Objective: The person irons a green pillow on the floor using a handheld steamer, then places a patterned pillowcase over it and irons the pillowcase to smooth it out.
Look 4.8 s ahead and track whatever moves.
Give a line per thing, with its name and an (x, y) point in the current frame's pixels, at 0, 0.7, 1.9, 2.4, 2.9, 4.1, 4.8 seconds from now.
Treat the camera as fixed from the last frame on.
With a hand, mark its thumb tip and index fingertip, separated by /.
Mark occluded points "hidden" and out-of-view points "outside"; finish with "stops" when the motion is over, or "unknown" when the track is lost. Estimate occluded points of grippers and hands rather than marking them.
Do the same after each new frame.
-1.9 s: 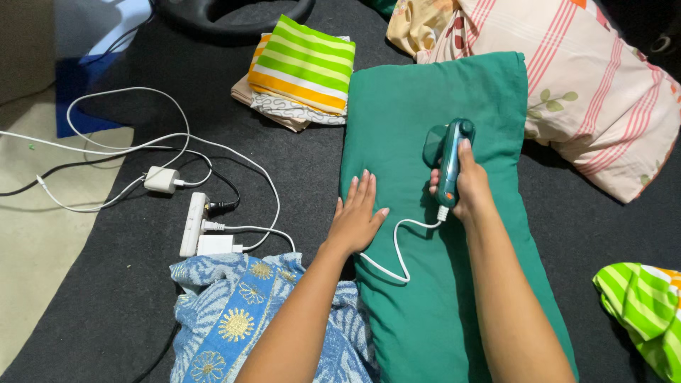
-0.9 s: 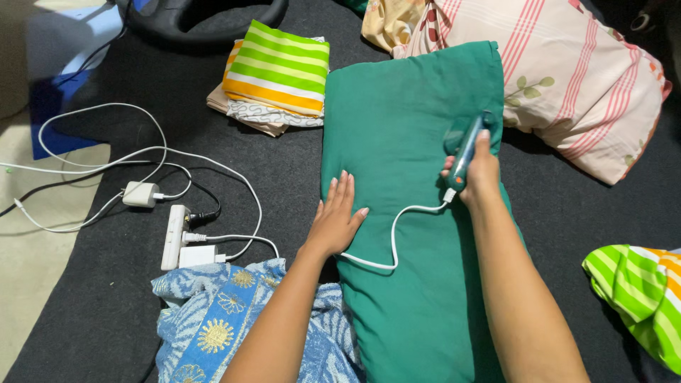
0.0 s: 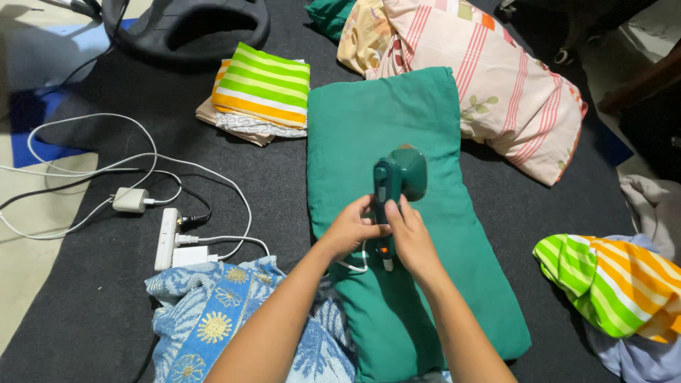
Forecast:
green handheld steam iron: (392, 189) (311, 143) (431, 240) (489, 273) (374, 240) (349, 230) (346, 205)
green pillow: (404, 223) (412, 220) (486, 284) (490, 279) (472, 271) (471, 270) (467, 266)
left hand: (388, 228)/(389, 198) (317, 181)/(310, 149) (362, 222)/(357, 207) (351, 194)/(339, 176) (310, 211)/(305, 204) (293, 211)/(297, 210) (289, 213)/(288, 209)
right hand: (393, 207)/(395, 199) (395, 313)/(398, 272) (425, 247)/(417, 247) (484, 287)/(472, 285) (358, 250)/(367, 258) (337, 251)/(358, 247) (334, 222)/(354, 227)

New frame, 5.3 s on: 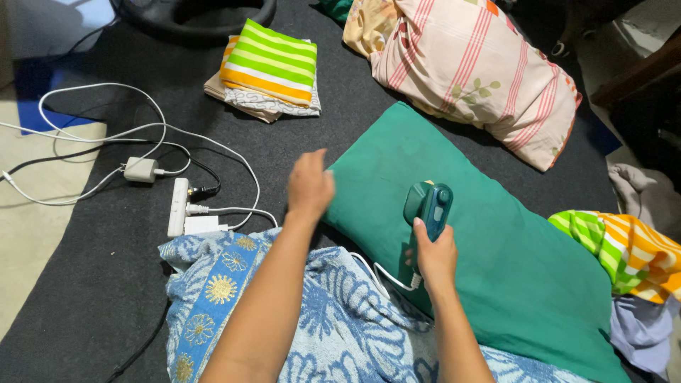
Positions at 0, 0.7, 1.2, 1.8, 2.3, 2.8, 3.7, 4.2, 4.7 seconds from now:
green handheld steam iron: (430, 209) (391, 187) (390, 190) (404, 183) (395, 182) (387, 161) (397, 137) (437, 172) (441, 168)
left hand: (326, 174)/(322, 152) (378, 227)/(342, 166) (371, 234)/(336, 167) (369, 233)/(336, 168) (367, 230)/(336, 167) (366, 233)/(336, 169) (365, 232)/(336, 168) (364, 233)/(334, 169) (386, 230)/(372, 169)
right hand: (416, 221)/(426, 230) (385, 203)/(398, 200) (387, 207)/(401, 198) (403, 200)/(422, 165) (397, 207)/(408, 158) (392, 185)/(396, 136) (401, 161)/(406, 109) (435, 196)/(456, 147) (436, 188)/(464, 143)

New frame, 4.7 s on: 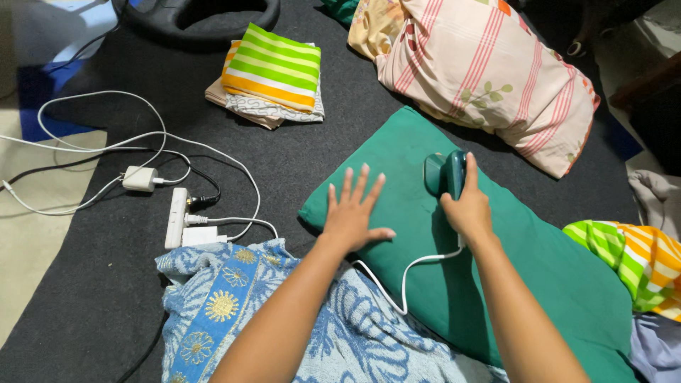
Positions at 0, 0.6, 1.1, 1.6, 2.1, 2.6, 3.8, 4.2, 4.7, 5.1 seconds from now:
green handheld steam iron: (450, 176) (419, 123) (471, 152) (456, 185) (458, 212) (457, 233) (428, 207) (430, 224) (434, 225) (465, 241)
left hand: (393, 239)/(379, 177) (388, 249)/(383, 185) (388, 251)/(382, 186) (386, 253)/(382, 186) (380, 255)/(381, 187) (380, 255)/(381, 186) (376, 257)/(377, 185) (386, 240)/(375, 183) (381, 245)/(370, 181) (427, 235)/(400, 191)
right hand: (445, 196)/(475, 150) (422, 147)/(430, 99) (464, 168)/(492, 131) (453, 210)/(473, 159) (461, 241)/(478, 186) (460, 264)/(475, 206) (433, 237)/(445, 180) (436, 257)/(448, 202) (440, 258)/(450, 202) (463, 272)/(505, 223)

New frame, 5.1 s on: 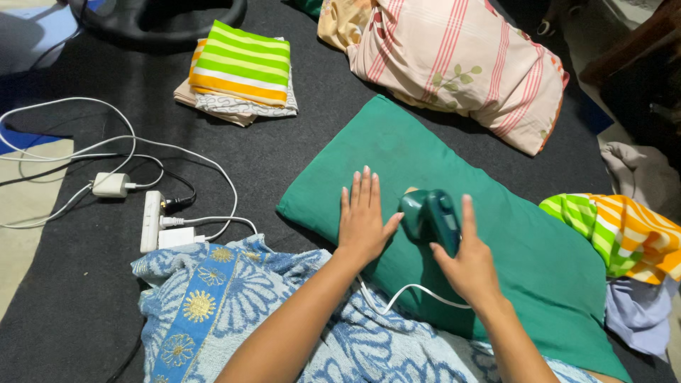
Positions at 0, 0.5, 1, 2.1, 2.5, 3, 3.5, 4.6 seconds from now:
green handheld steam iron: (435, 219) (399, 201) (405, 217) (394, 148) (380, 152) (350, 169) (394, 106) (505, 195)
left hand: (400, 216)/(371, 176) (388, 243)/(349, 182) (383, 247)/(342, 183) (367, 239)/(320, 182) (356, 217)/(318, 179) (357, 230)/(302, 181) stops
right hand: (435, 249)/(472, 198) (409, 227)/(417, 189) (418, 245)/(425, 201) (397, 174)/(416, 138) (384, 179)/(398, 141) (367, 196)/(368, 152) (395, 127)/(410, 103) (494, 206)/(508, 212)

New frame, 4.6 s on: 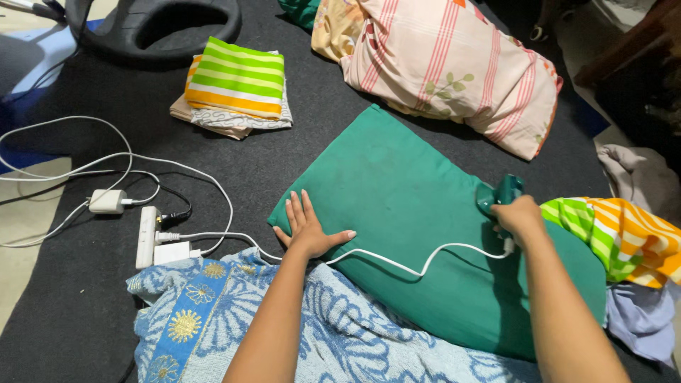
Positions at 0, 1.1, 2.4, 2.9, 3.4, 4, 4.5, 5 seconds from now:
green handheld steam iron: (503, 198) (440, 177) (397, 152) (393, 163) (366, 174) (357, 176) (411, 181) (393, 205)
right hand: (493, 209)/(507, 214) (434, 196)/(452, 180) (401, 175)/(412, 145) (403, 186)/(407, 148) (381, 198)/(376, 160) (370, 202)/(371, 160) (418, 209)/(431, 170) (406, 234)/(410, 192)

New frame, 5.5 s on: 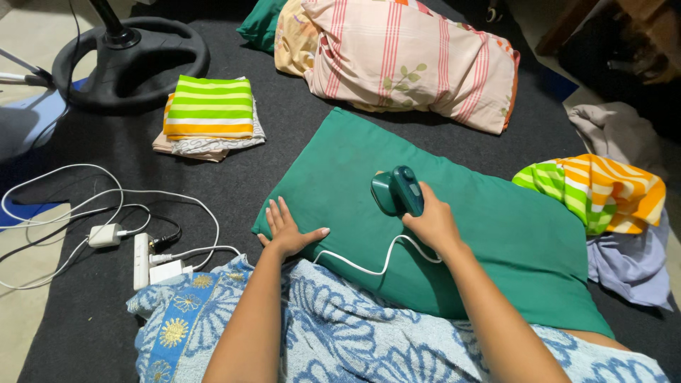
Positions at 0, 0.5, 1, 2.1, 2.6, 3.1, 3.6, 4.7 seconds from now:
green handheld steam iron: (401, 193) (450, 213) (420, 209) (235, 175) (218, 178) (216, 176) (195, 185) (194, 187)
folded green, white and orange striped cloth: (211, 107) (211, 107) (211, 107) (211, 107) (211, 107) (211, 107) (202, 96) (279, 125)
white pillowcase with grey squiggle pattern: (215, 145) (215, 145) (215, 145) (215, 145) (229, 141) (223, 145) (224, 122) (365, 170)
left hand: (328, 235)/(279, 199) (377, 260)/(365, 212) (323, 267)/(329, 253) (210, 189)/(210, 188) (193, 187)/(195, 182) (233, 195)/(233, 185) (214, 208)/(214, 192) (311, 151)/(289, 117)
right hand: (406, 216)/(418, 181) (456, 213)/(450, 215) (429, 220)/(420, 208) (235, 184)/(249, 168) (260, 135)/(266, 131) (261, 128)/(256, 122) (257, 92)/(261, 81) (421, 236)/(439, 212)

